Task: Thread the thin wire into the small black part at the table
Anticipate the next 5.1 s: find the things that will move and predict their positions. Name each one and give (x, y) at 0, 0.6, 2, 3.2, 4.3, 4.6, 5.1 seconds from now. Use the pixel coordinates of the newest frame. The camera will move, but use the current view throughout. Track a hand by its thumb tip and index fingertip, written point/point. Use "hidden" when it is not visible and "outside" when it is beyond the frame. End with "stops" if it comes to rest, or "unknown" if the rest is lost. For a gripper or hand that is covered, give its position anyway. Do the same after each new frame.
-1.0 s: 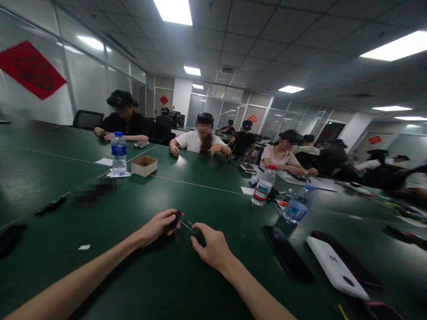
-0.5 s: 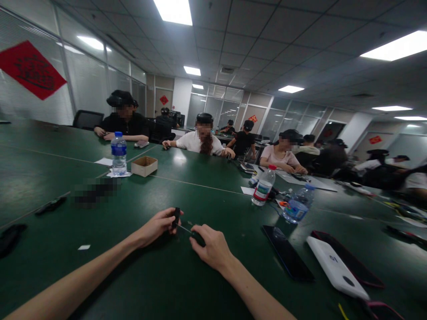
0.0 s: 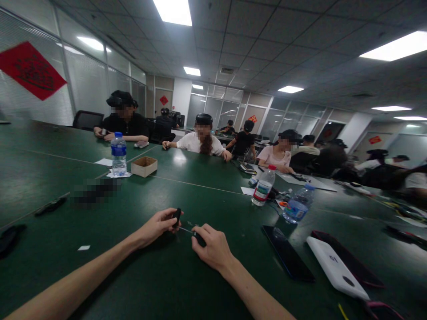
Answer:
left hand: (178, 218)/(184, 212) (179, 221)/(184, 215) (182, 222)/(183, 209) (185, 229)/(187, 215) (182, 229)/(184, 208) stops

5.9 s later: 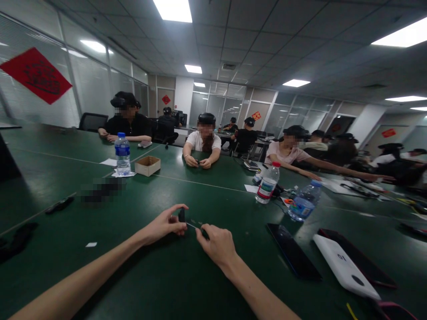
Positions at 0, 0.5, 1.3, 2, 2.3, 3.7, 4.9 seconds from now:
thin metal pin tool with black handle: (200, 229) (202, 231) (200, 232) (202, 227) (210, 226) (198, 234) hidden
left hand: (186, 226)/(188, 207) (186, 226)/(188, 208) (187, 229)/(188, 212) (189, 230)/(190, 215) (185, 225)/(188, 209) (185, 225)/(187, 215) (178, 222)/(182, 218)
right hand: (200, 229)/(201, 232) (198, 229)/(201, 232) (198, 231)/(202, 233) (204, 226)/(207, 229) (208, 224)/(210, 228) (200, 236)/(200, 234) unknown

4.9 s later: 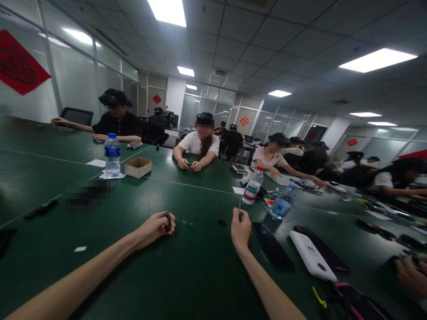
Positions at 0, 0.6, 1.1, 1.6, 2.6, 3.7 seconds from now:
thin metal pin tool with black handle: hidden (224, 218) (229, 221) (219, 227) (219, 225) (211, 227)
left hand: (171, 222)/(174, 219) (167, 228)/(170, 222) (168, 228)/(170, 226) (175, 223)/(171, 231) (172, 217)/(168, 228) (176, 220)/(173, 227)

